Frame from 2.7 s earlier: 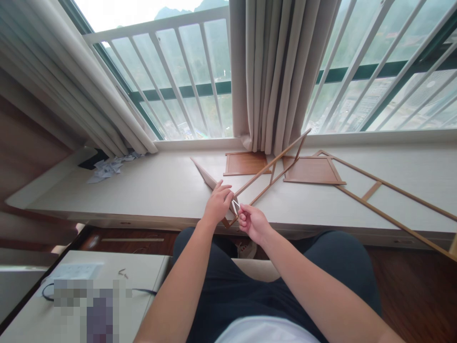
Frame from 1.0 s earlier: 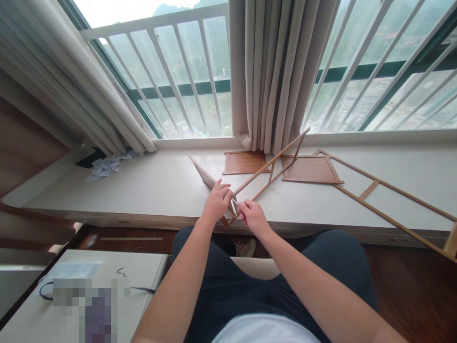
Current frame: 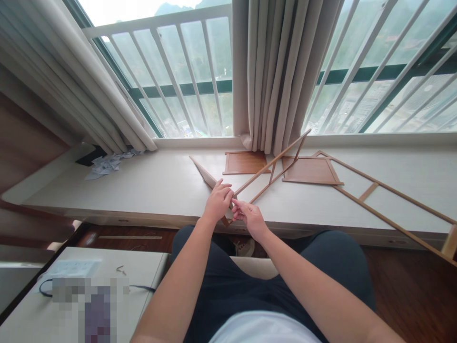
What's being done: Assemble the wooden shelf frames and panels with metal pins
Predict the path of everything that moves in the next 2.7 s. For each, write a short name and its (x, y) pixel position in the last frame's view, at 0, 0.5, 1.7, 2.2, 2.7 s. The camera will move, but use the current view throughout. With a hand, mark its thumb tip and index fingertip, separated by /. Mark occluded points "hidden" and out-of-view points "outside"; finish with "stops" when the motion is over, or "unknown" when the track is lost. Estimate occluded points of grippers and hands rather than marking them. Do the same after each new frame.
small metal screwdriver: (236, 206) (238, 205) (240, 207) (243, 208) (245, 211)
right hand: (237, 204)/(231, 202) (239, 207)/(238, 206) (240, 207)/(243, 212) (241, 210)/(246, 213) (241, 212)/(248, 208)

